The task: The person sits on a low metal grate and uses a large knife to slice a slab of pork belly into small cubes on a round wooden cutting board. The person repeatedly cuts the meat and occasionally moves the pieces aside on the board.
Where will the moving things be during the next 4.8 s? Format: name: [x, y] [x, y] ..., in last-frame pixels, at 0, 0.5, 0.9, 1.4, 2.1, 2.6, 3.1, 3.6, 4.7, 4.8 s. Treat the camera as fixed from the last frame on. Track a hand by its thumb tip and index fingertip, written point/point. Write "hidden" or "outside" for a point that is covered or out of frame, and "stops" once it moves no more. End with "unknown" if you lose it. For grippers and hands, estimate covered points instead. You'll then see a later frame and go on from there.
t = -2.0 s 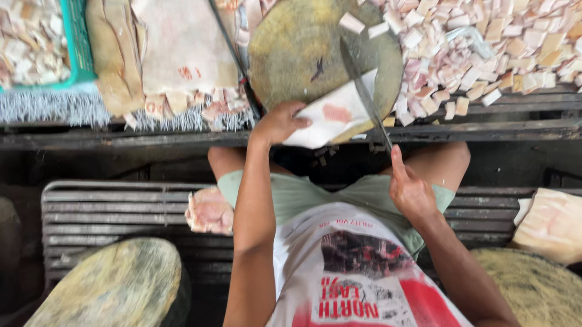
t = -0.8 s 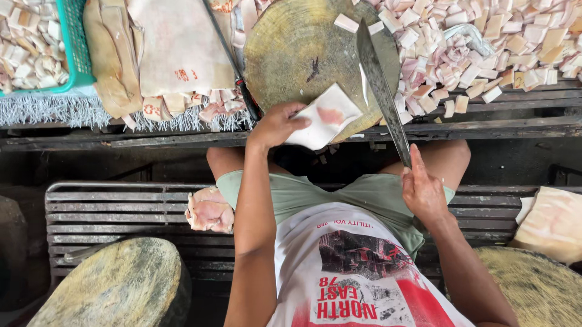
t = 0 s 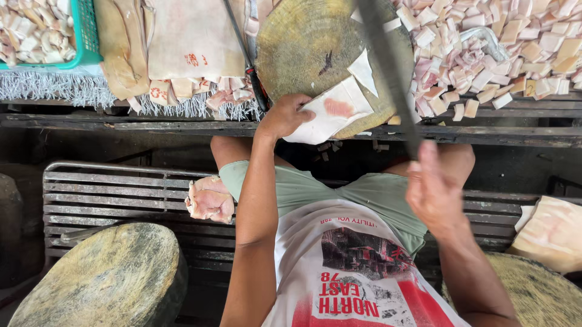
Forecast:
large machete-style knife: [393, 77] [370, 103] [385, 86] [426, 71] [376, 83] [420, 70] [364, 98] [341, 103] [347, 90] [354, 84]
pork belly slab with pink patch: [329, 112] [319, 118] [336, 106] [333, 108] [335, 111] [334, 109] [328, 113] [327, 114] [339, 122] [332, 118]
left hand: [312, 117]/[311, 108] [307, 117]/[308, 106] [332, 100]/[329, 87] [310, 116]/[298, 100] [316, 108]/[308, 99] [313, 109]/[307, 98] [314, 106]/[309, 95] [312, 104]/[308, 97] [328, 124]/[334, 113] [323, 119]/[319, 107]
right hand: [417, 174]/[430, 150] [400, 174]/[401, 143] [404, 162]/[413, 134] [430, 164]/[447, 148] [397, 166]/[406, 138] [421, 167]/[436, 150] [395, 169]/[397, 138] [375, 169]/[375, 142] [370, 144]/[370, 113] [377, 145]/[379, 113]

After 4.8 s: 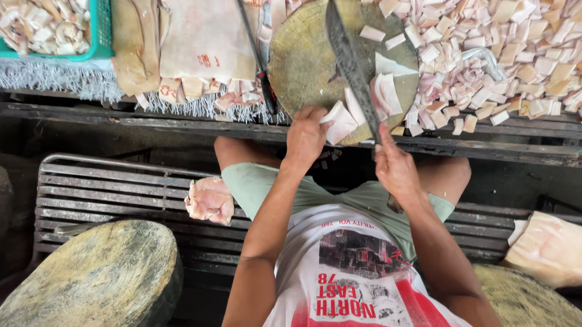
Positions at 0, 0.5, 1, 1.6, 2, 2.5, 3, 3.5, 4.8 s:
large machete-style knife: [361, 91] [360, 121] [366, 95] [501, 116] [348, 113] [421, 101] [454, 97] [448, 97] [420, 96]
pork belly slab with pink patch: [338, 123] [333, 121] [337, 104] [330, 104] [339, 116] hidden hidden hidden hidden
triangular pork skin piece: [391, 66] [391, 66] [391, 66] [391, 66] [391, 66] [391, 66] [391, 66] [391, 66] [373, 114]
pork belly strip: hidden hidden hidden hidden hidden hidden hidden [305, 96] [299, 82]
left hand: [329, 123]/[326, 111] [326, 120]/[319, 111] [323, 96]/[313, 86] [299, 104]/[290, 100] [338, 120]/[323, 97] [382, 113]/[384, 92] [355, 109]/[398, 90] [340, 92]/[349, 32] [366, 110]/[367, 103]
right hand: [381, 151]/[384, 119] [397, 182]/[394, 155] [390, 170]/[397, 146] [430, 167]/[471, 156] [379, 167]/[381, 140] [415, 158]/[433, 129] [437, 152]/[459, 128] [435, 148]/[457, 123] [420, 166]/[434, 138]

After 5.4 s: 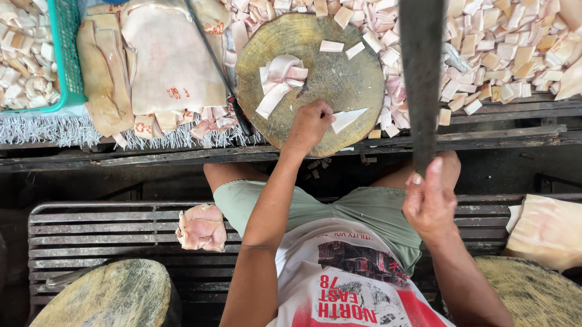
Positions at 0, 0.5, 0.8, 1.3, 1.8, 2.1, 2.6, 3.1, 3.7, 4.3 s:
large machete-style knife: [423, 82] [425, 93] [354, 122] [362, 145] [404, 110] [401, 105] [434, 85] [411, 83] [429, 86] [369, 126]
triangular pork skin piece: [346, 118] [339, 118] [333, 120] hidden hidden hidden hidden hidden hidden hidden
pork belly strip: [272, 100] [272, 100] [272, 100] [276, 100] [328, 115] [352, 125] [352, 124] [352, 122] [359, 121] [354, 126]
left hand: [333, 117]/[329, 113] [332, 122]/[323, 110] [324, 121]/[319, 112] [281, 121]/[263, 102] [323, 126]/[320, 111] [347, 137]/[341, 120] [338, 142]/[336, 125] [342, 139]/[339, 122] [353, 133]/[347, 122] [309, 101]/[301, 83]
right hand: [418, 177]/[436, 160] [425, 185]/[444, 165] [393, 186]/[390, 159] [401, 199]/[397, 172] [419, 172]/[426, 144] [416, 177]/[426, 145] [440, 174]/[458, 156] [429, 173]/[445, 150] [440, 180]/[459, 158] [408, 196]/[411, 166]

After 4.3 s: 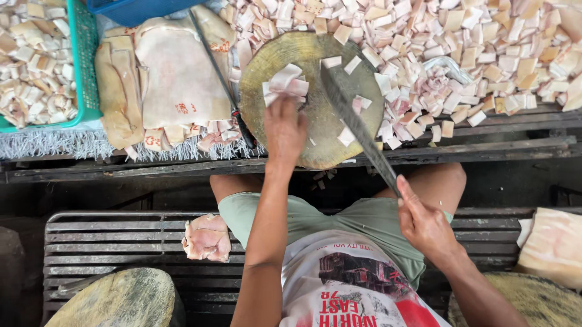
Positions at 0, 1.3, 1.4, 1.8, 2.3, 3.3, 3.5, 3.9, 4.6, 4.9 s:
large machete-style knife: [362, 136] [396, 108] [382, 112] [380, 113] [420, 94] [373, 124] [364, 158] [408, 109] [473, 101] [367, 122]
pork belly strip: [285, 77] [359, 131] [356, 132] [352, 135] [353, 133] [350, 135] hidden hidden hidden hidden
pork belly strip: [280, 99] [280, 99] [280, 99] [280, 99] [280, 99] [280, 99] [294, 95] [299, 105] [351, 135] [348, 137]
left hand: [303, 113]/[294, 96] [342, 147]/[349, 130] [337, 149]/[344, 134] [325, 155]/[336, 142] [329, 152]/[340, 138] [305, 127]/[312, 112] [288, 113]/[281, 89] [296, 110]/[295, 104] [345, 151]/[340, 132] [343, 151]/[338, 132]
right hand: [402, 206]/[403, 176] [412, 179]/[423, 147] [406, 183]/[411, 154] [406, 191]/[410, 162] [422, 184]/[440, 170] [408, 202]/[413, 172] [402, 212]/[399, 183] [429, 172]/[432, 144] [448, 190]/[474, 172] [402, 192]/[402, 163]

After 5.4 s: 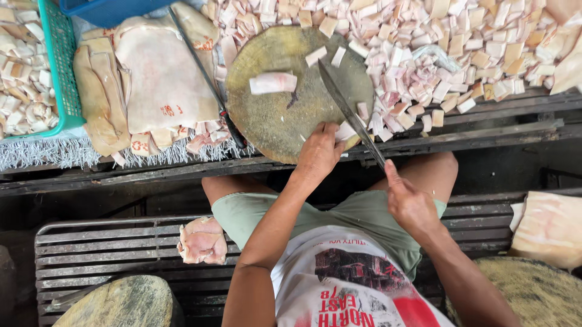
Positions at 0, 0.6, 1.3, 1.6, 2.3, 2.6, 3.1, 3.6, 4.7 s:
large machete-style knife: [355, 123] [353, 124] [390, 98] [400, 91] [416, 85] [384, 96] [368, 101] [356, 121] [410, 101]
pork belly strip: [273, 84] [273, 84] [282, 85] [327, 94] [347, 118] [342, 123] [341, 115] [335, 122] hidden
pork belly strip: hidden hidden hidden [276, 83] [276, 83] [276, 83] [276, 83] [276, 83] [329, 104]
left hand: [342, 144]/[335, 128] [309, 118]/[298, 101] [280, 95]/[277, 78] [318, 103]/[318, 100] [331, 122]/[331, 117] [331, 122]/[331, 118] [335, 121]/[331, 118] [324, 124]/[321, 118] [321, 110]/[321, 100]
right hand: [392, 191]/[390, 162] [389, 185]/[389, 159] [413, 158]/[416, 136] [419, 156]/[422, 131] [422, 168]/[440, 153] [416, 180]/[421, 149] [405, 179]/[406, 150] [395, 181]/[393, 155] [428, 169]/[434, 139]

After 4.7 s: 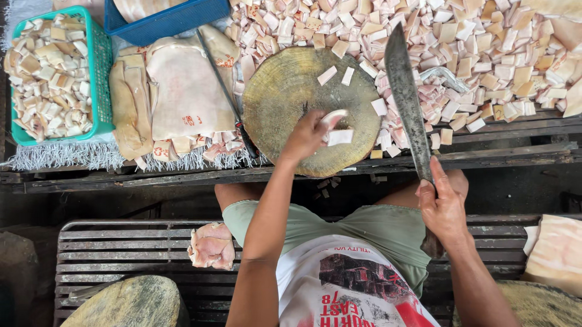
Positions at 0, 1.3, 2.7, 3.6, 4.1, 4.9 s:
large machete-style knife: [411, 118] [440, 114] [355, 140] [361, 154] [383, 124] [377, 127]
pork belly strip: [332, 118] [331, 147] [332, 139] hidden hidden hidden
pork belly strip: hidden hidden hidden [284, 90] [347, 140] [335, 148]
left hand: [326, 124]/[326, 115] [324, 162]/[320, 146] [330, 162]/[322, 147] [287, 96]/[285, 86] [334, 157]/[341, 145] [321, 160]/[327, 150]
right hand: [428, 185]/[434, 156] [424, 198]/[444, 185] [389, 204]/[391, 176] [398, 212]/[398, 182] [410, 187]/[411, 157] [409, 200]/[411, 174]

